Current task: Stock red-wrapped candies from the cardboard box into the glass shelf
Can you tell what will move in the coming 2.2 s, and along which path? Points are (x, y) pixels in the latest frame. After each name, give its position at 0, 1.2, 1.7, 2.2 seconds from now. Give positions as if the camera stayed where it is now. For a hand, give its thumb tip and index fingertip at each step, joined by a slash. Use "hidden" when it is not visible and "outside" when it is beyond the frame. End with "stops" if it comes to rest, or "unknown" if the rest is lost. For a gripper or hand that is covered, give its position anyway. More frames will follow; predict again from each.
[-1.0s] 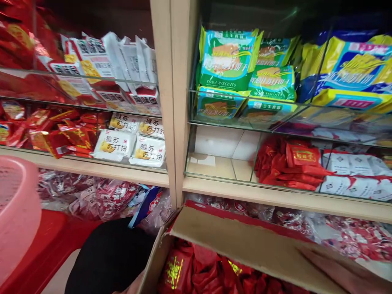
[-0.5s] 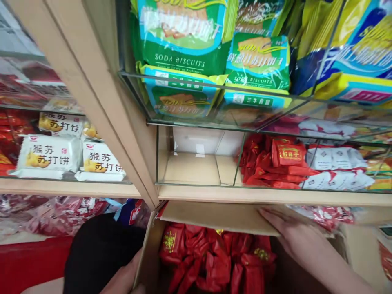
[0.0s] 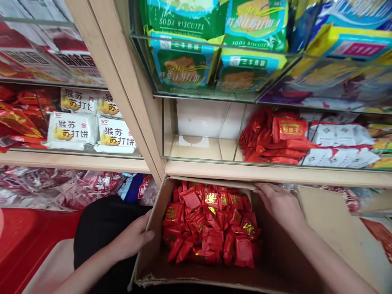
cardboard box of red candies: (220, 237) (234, 198) stops
red candy packet with gold print: hidden hidden (224, 186) (233, 184)
left hand: (149, 234)/(165, 208) (206, 226)/(214, 206) (220, 179)/(229, 181) (223, 178)/(234, 172)
right hand: (258, 190)/(257, 185) (228, 213)/(224, 212) (236, 189)/(234, 178) (245, 191)/(240, 178)

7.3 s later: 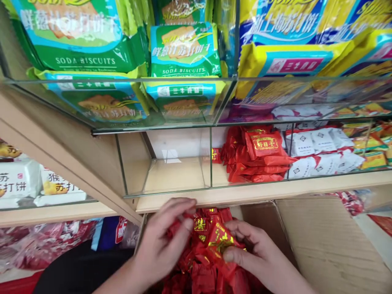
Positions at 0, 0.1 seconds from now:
left hand: (187, 221)/(196, 203) (202, 237)/(206, 219)
right hand: (225, 249)/(220, 236) (219, 257)/(214, 238)

